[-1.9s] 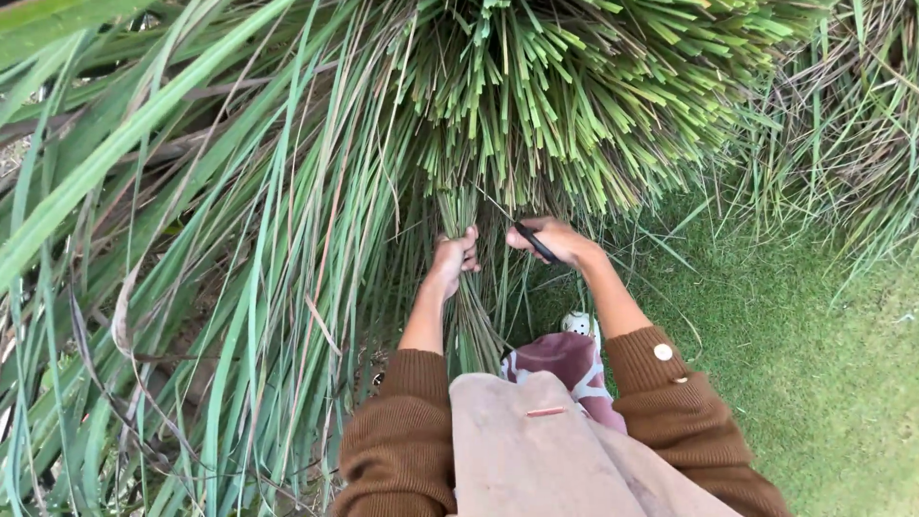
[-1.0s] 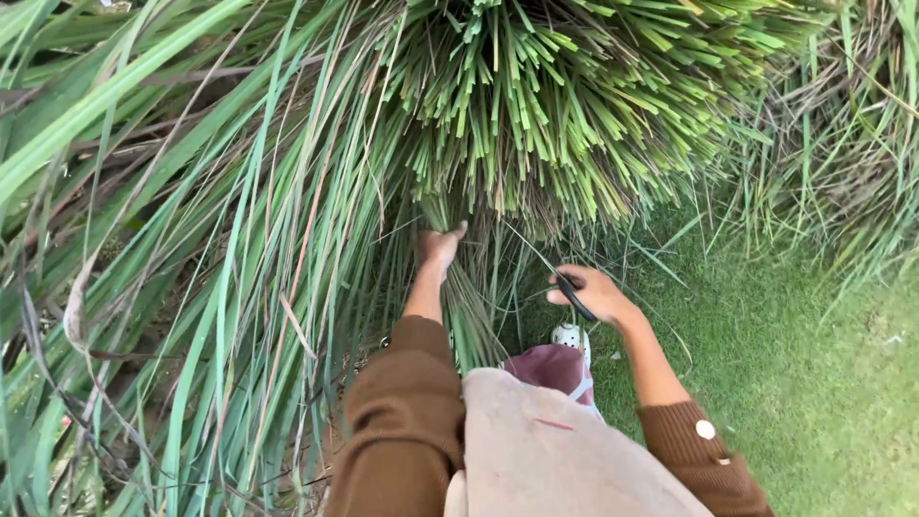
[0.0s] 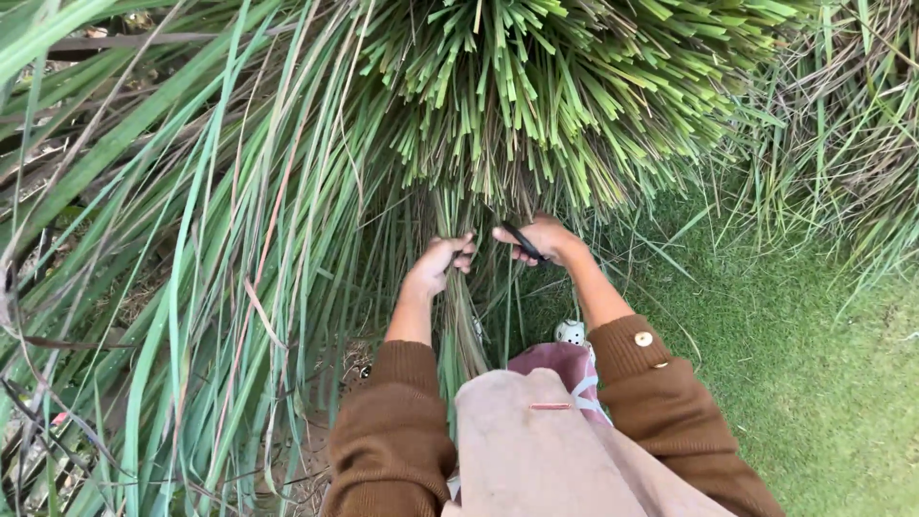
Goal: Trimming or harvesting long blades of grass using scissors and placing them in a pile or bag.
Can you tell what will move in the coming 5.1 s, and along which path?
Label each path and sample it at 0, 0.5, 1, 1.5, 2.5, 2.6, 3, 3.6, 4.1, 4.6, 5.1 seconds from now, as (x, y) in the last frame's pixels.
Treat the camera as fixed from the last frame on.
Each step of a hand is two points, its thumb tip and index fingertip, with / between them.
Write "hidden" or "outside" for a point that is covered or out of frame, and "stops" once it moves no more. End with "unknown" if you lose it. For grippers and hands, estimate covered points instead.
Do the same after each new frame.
black-handled scissors: (513, 233) (491, 228) (517, 236) (476, 230) (493, 243) (485, 229) (484, 231) (593, 301) (838, 354) outside outside
bundle of long grass blades: (454, 284) (432, 282) (433, 285) (428, 284) (435, 291) (437, 293) (414, 299) (484, 313) (807, 336) outside outside
left hand: (470, 234)/(474, 238) (448, 229)/(438, 240) (448, 232)/(440, 242) (442, 231)/(435, 243) (452, 242)/(444, 251) (453, 242)/(448, 249) (427, 255)/(422, 262) (521, 263)/(513, 263) (876, 277)/(855, 279) outside outside
right hand: (492, 233)/(515, 248) (467, 225)/(485, 247) (509, 236)/(498, 243) (455, 230)/(465, 227) (481, 256)/(482, 249) (470, 230)/(488, 243) (467, 245)/(477, 239) (579, 325)/(574, 303) (802, 375)/(811, 351) outside outside

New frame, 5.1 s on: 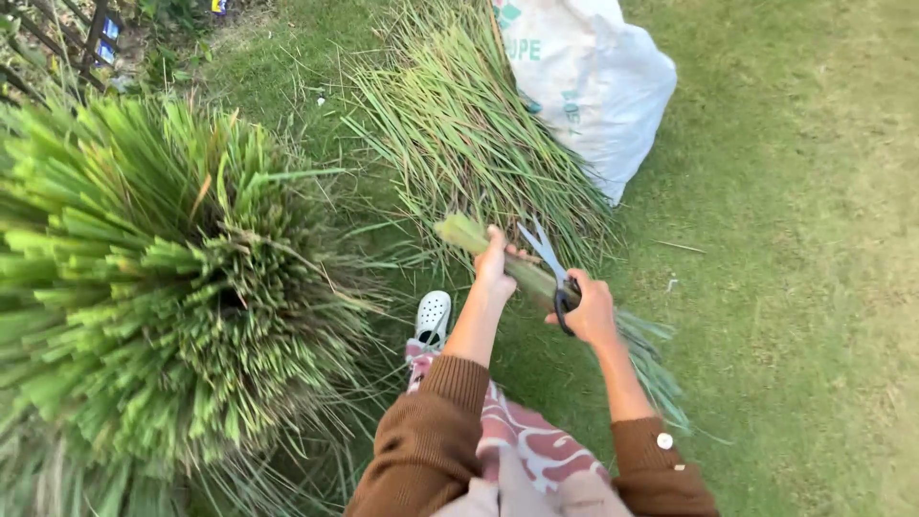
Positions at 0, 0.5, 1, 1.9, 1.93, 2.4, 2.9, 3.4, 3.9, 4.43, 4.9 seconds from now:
black-handled scissors: (557, 271) (536, 71) (503, 144) (411, 355) (400, 361) (212, 514) outside (119, 461) (107, 450) (90, 427) (106, 429)
bundle of long grass blades: (534, 280) (517, 93) (450, 135) hidden hidden hidden hidden hidden hidden hidden hidden
bundle of long grass blades: hidden hidden hidden hidden hidden hidden hidden outside (33, 501) (54, 510) outside
left hand: (492, 225)/(504, 242) (479, 53)/(447, 85) (407, 161)/(412, 170) (354, 368)/(357, 361) (347, 375)/(350, 367) outside/(217, 514) outside (52, 452)/(23, 419) (59, 428)/(64, 422) (95, 450)/(91, 443) (60, 457)/(63, 458)
right hand: (544, 326)/(569, 274) (519, 97)/(547, 75) (492, 148)/(498, 152) (417, 365)/(410, 366) (407, 372)/(400, 374) outside outside (121, 481)/(135, 472) (103, 457)/(119, 460) (63, 430)/(102, 439) (91, 443)/(113, 447)

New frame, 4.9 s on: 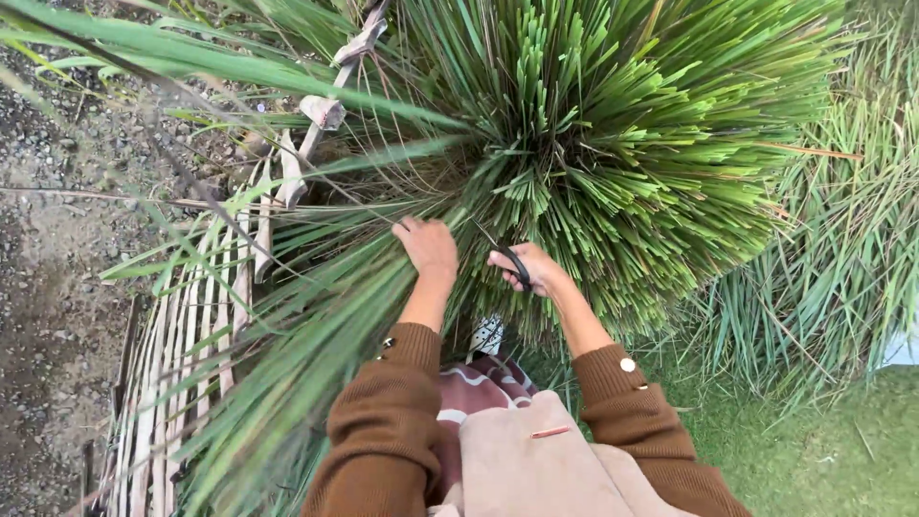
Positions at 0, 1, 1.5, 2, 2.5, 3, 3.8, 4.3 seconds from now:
black-handled scissors: (503, 251) (491, 240) (484, 245) (479, 237) (494, 256) (506, 260) (453, 245) (466, 256)
bundle of long grass blades: (388, 266) (396, 238) (382, 243) (387, 240) (400, 249) (403, 240) (405, 277) (410, 284)
left hand: (435, 232)/(427, 231) (437, 229)/(437, 223) (436, 215)/(428, 208) (431, 224)/(427, 216) (405, 210)/(398, 204) (436, 214)/(435, 215) (424, 252)/(422, 252) (428, 260)/(420, 269)
right hand: (490, 255)/(489, 267) (475, 234)/(475, 252) (467, 231)/(474, 255) (465, 219)/(461, 248) (488, 248)/(476, 268) (509, 257)/(494, 275) (440, 229)/(449, 258) (457, 255)/(458, 273)

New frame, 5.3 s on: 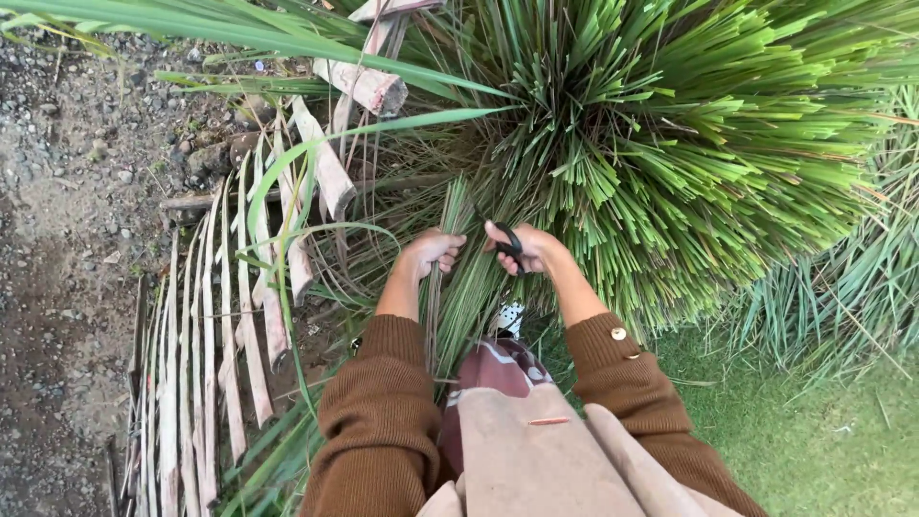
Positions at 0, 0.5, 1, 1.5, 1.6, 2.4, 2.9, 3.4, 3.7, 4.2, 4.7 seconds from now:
black-handled scissors: (500, 236) (505, 235) (494, 231) (525, 261) (507, 261) (483, 254) (557, 296) (517, 270) (503, 250) (503, 244) (518, 263)
bundle of long grass blades: (438, 270) (437, 267) (433, 265) (439, 272) (440, 275) (377, 278) (490, 268) (462, 266) (458, 264) (463, 267) (448, 266)
left hand: (466, 236)/(455, 243) (465, 252)/(455, 253) (458, 251)/(459, 250) (460, 233)/(457, 239) (457, 230)/(458, 238) (407, 241)/(390, 246) (515, 227)/(502, 238) (489, 229)/(490, 231) (479, 228)/(484, 235) (483, 232)/(485, 237) (472, 232)/(475, 236)
right hand: (485, 221)/(487, 251) (487, 218)/(492, 251) (474, 215)/(482, 250) (522, 250)/(509, 278) (504, 244)/(497, 279) (471, 254)/(477, 270) (557, 304)/(540, 309) (515, 268)/(502, 288) (498, 237)/(493, 265) (491, 231)/(486, 259) (507, 266)/(503, 282)

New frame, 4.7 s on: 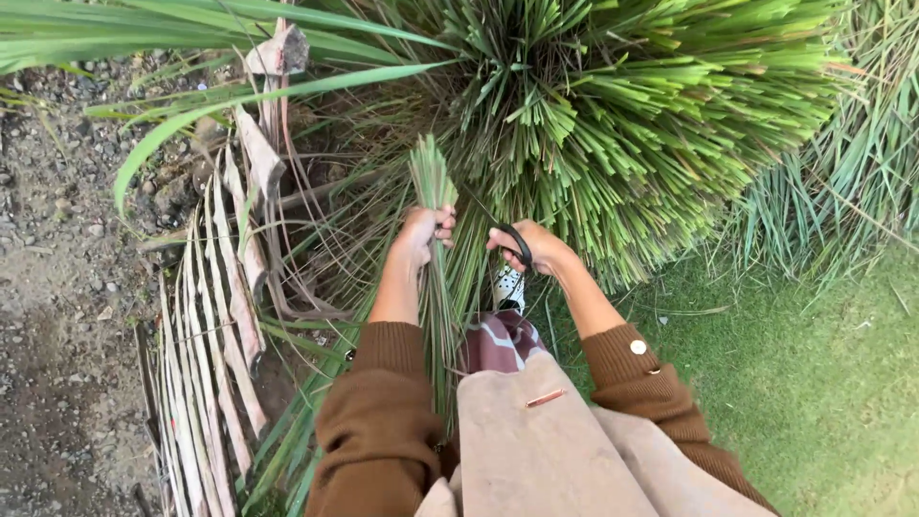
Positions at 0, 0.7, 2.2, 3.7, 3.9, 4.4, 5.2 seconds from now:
black-handled scissors: (501, 228) (531, 273) (503, 251) (500, 267) (502, 265) (499, 264) (466, 241)
bundle of long grass blades: (432, 247) (447, 249) (444, 268) (386, 262) (397, 263) (392, 259) (429, 257)
left hand: (449, 207)/(453, 211) (485, 259)/(458, 255) (467, 244)/(469, 249) (413, 238)/(403, 222) (434, 246)/(433, 238) (426, 243)/(423, 221) (445, 234)/(413, 218)
right hand: (490, 233)/(491, 250) (529, 291)/(519, 279) (484, 247)/(488, 266) (492, 278)/(491, 282) (495, 270)/(492, 279) (492, 269)/(489, 280) (444, 233)/(463, 255)

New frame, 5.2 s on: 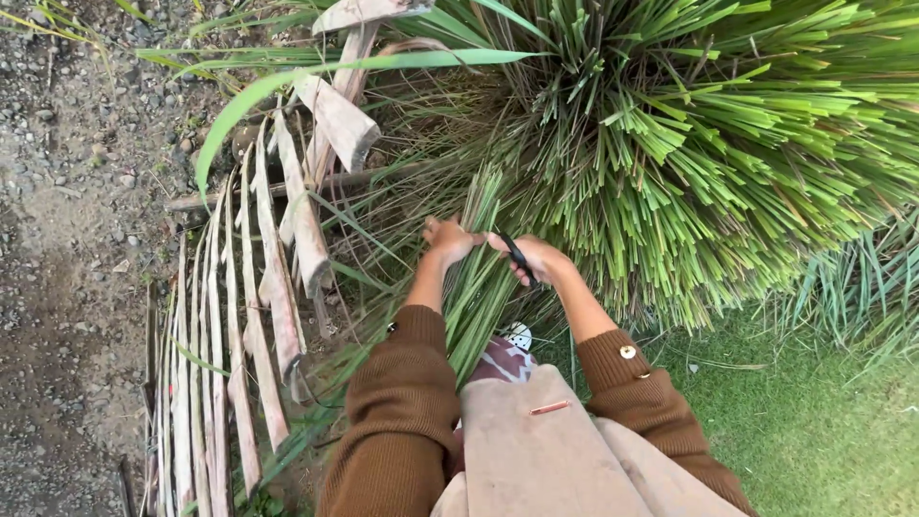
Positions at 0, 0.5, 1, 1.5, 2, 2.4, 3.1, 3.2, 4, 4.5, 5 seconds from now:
black-handled scissors: (510, 247) (522, 244) (510, 238) (511, 233) (520, 238) (521, 241) (517, 249) (523, 262) (548, 298) (589, 334) (563, 293)
bundle of long grass blades: (462, 258) (458, 263) (458, 261) (467, 264) (471, 264) (467, 261) (455, 267) (454, 268) (450, 290) (501, 282) (483, 281)
left hand: (485, 236)/(452, 214) (478, 240)/(477, 244) (476, 236)/(475, 242) (484, 240)/(481, 247) (489, 239)/(488, 244) (482, 236)/(481, 243) (473, 243)/(476, 230) (472, 244)/(469, 244) (477, 260)/(465, 269) (537, 268)/(509, 263) (511, 260)/(499, 255)
right hand: (488, 235)/(502, 262) (514, 237)/(513, 264) (496, 236)/(505, 255) (493, 228)/(509, 253) (506, 238)/(517, 257) (503, 244)/(515, 255) (501, 251)/(512, 258) (511, 268)/(518, 276) (539, 309)/(538, 309) (578, 346)/(576, 342) (558, 298)/(548, 304)

